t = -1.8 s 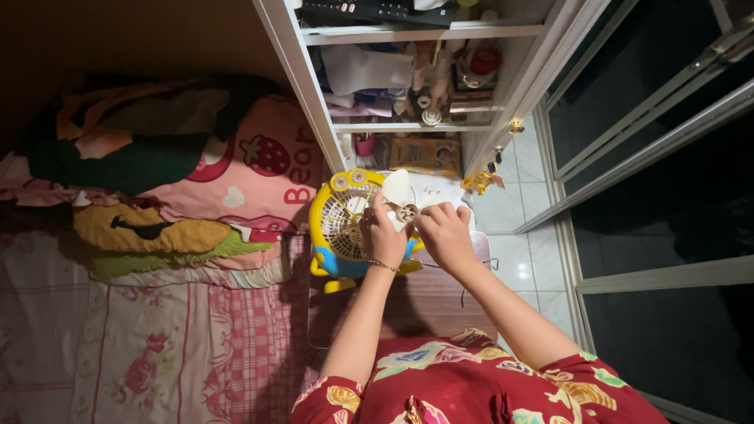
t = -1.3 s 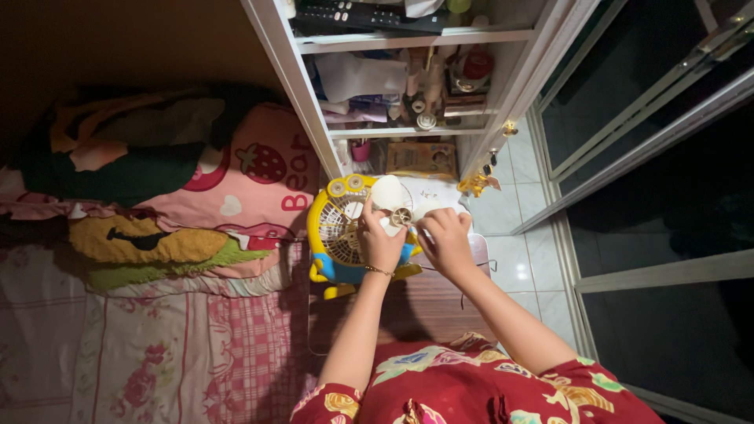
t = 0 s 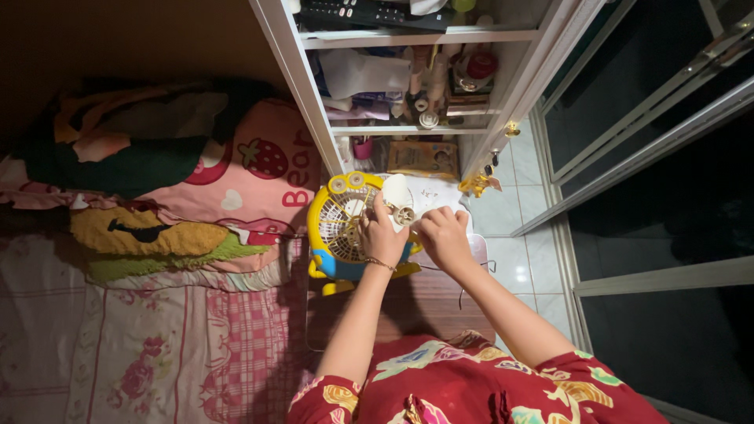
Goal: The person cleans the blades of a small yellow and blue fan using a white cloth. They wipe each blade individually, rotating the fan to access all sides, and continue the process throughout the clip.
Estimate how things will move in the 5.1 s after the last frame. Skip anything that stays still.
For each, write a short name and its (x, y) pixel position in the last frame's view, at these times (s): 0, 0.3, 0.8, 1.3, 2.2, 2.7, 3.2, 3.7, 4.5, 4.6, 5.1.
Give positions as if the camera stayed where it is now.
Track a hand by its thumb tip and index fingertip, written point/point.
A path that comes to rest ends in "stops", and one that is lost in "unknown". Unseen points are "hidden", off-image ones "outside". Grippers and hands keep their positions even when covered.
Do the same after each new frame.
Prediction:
white three-blade fan propeller: (404, 213) (404, 215) (402, 217) (405, 216) (402, 217) (407, 219) (407, 221) (408, 220) (409, 220) (409, 222) (395, 227)
thin cotton swab stick: hidden hidden hidden hidden (415, 222) hidden hidden hidden hidden hidden (399, 230)
left hand: (407, 226)/(380, 191) (405, 227)/(381, 192) (402, 227)/(377, 193) (404, 229)/(384, 194) (405, 230)/(377, 195) (411, 230)/(383, 197) (412, 233)/(387, 199) (412, 232)/(389, 199) (415, 232)/(386, 198) (415, 234)/(384, 200) (403, 239)/(369, 209)
right hand: (419, 233)/(416, 228) (415, 231)/(419, 228) (415, 232)/(412, 226) (415, 236)/(414, 229) (424, 226)/(418, 221) (419, 230)/(423, 230) (420, 229)/(420, 222) (421, 227)/(421, 223) (420, 227)/(420, 220) (421, 224)/(421, 218) (424, 237)/(432, 222)

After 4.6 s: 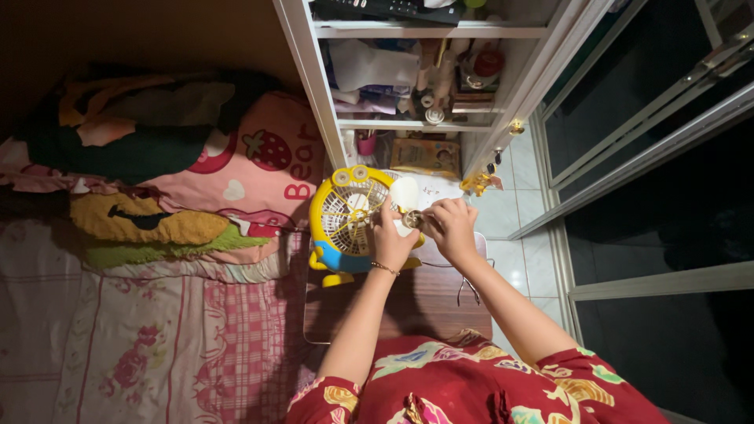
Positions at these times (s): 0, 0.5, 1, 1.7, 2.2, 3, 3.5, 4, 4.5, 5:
white three-blade fan propeller: (411, 218) (398, 223) (379, 204) (378, 228) (378, 226) (335, 139) (391, 143) (402, 156) (412, 181) (411, 184)
pink plastic bag: hidden hidden (399, 301) (379, 352) (401, 345) (420, 266) (401, 207) (393, 214) (393, 228) (393, 228)
thin cotton swab stick: hidden (401, 226) (385, 209) (384, 234) (384, 232) (343, 147) (396, 154) (405, 169) hidden hidden
left hand: (417, 230)/(388, 195) (404, 235)/(372, 203) (387, 218)/(351, 188) (385, 240)/(352, 209) (387, 239)/(351, 208) (348, 154)/(294, 124) (400, 161)/(363, 113) (410, 171)/(369, 132) (416, 202)/(381, 157) (405, 188)/(403, 181)
right hand: (424, 220)/(425, 214) (427, 233)/(435, 218) (415, 296)/(411, 306) (389, 325)/(386, 320) (386, 365)/(386, 367) (448, 177)/(450, 180) (476, 139)/(477, 139) (460, 198)/(452, 195) (427, 165)/(405, 171) (423, 168)/(411, 175)

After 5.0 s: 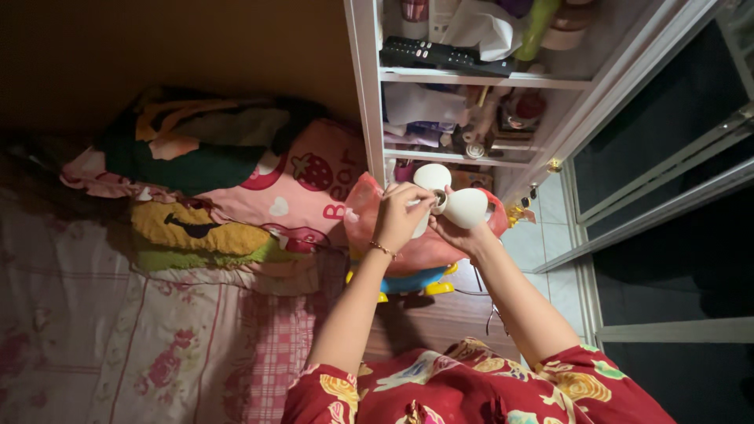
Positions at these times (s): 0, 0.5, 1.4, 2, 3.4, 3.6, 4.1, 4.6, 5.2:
white three-blade fan propeller: (438, 200) (432, 206) (414, 196) (418, 219) (419, 209) (420, 205) (415, 209) (410, 208) (406, 188)
left hand: (433, 201)/(432, 194) (385, 178)/(393, 176) (381, 231)/(374, 215) (384, 216)/(373, 216) (419, 196)/(421, 197) (418, 203)/(421, 203) (422, 227)/(415, 211) (399, 228)/(400, 209) (397, 202)/(393, 196)
right hand: (450, 187)/(439, 193) (445, 192)/(428, 198) (422, 205)/(417, 201) (426, 218)/(425, 212) (421, 220)/(431, 197) (427, 217)/(425, 204) (425, 212)/(427, 212) (426, 206)/(418, 186) (445, 191)/(442, 186)

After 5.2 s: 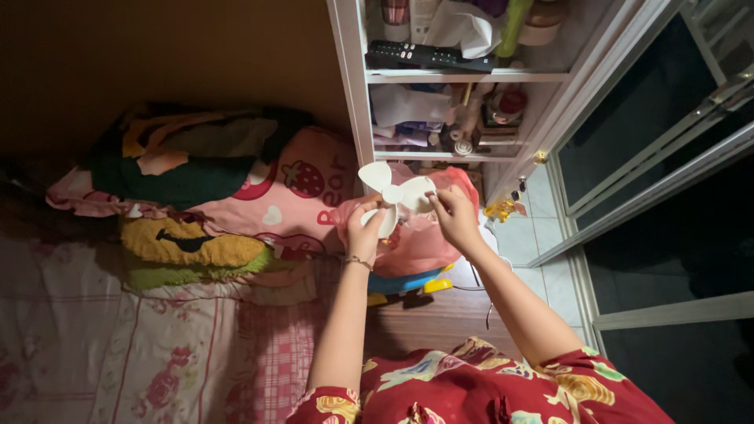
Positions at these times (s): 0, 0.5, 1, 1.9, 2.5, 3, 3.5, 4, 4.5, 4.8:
white three-blade fan propeller: (392, 196) (400, 199) (387, 205) (391, 214) (393, 213) (397, 210) stops
thin cotton swab stick: (434, 196) (454, 179) (417, 199) (406, 208) (407, 210) hidden hidden hidden hidden hidden
left hand: (384, 210)/(380, 204) (392, 208)/(395, 209) (378, 200)/(389, 195) (386, 208)/(394, 205) (389, 207)/(395, 204) (396, 202)/(401, 200) stops
right hand: (431, 197)/(428, 192) (441, 188)/(436, 185) (409, 206)/(412, 208) (408, 213)/(410, 208) (414, 217)/(416, 213) (418, 212)/(420, 210) (420, 213)/(424, 211) (421, 219)/(422, 218) (415, 219)/(418, 216) (415, 222)/(418, 219)

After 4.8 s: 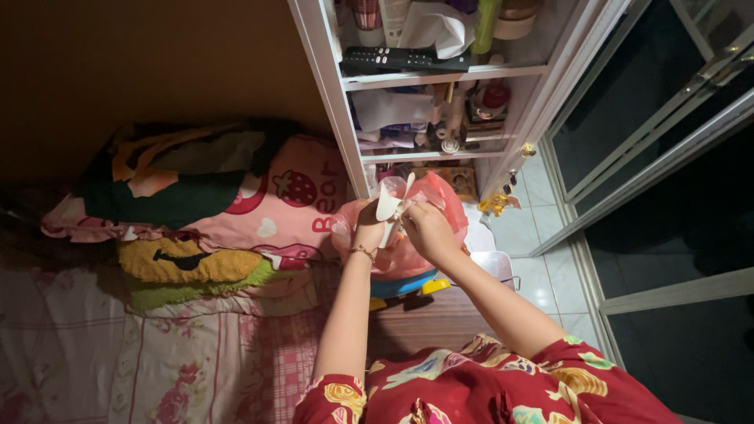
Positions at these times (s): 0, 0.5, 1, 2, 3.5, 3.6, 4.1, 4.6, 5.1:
left hand: (389, 204)/(394, 196) (382, 205)/(390, 196) (383, 205)/(391, 200) (380, 213)/(384, 208) (385, 209)/(393, 212) (385, 210)/(392, 214) (385, 208)/(393, 215) (391, 211)/(396, 218) (376, 211)/(383, 202)

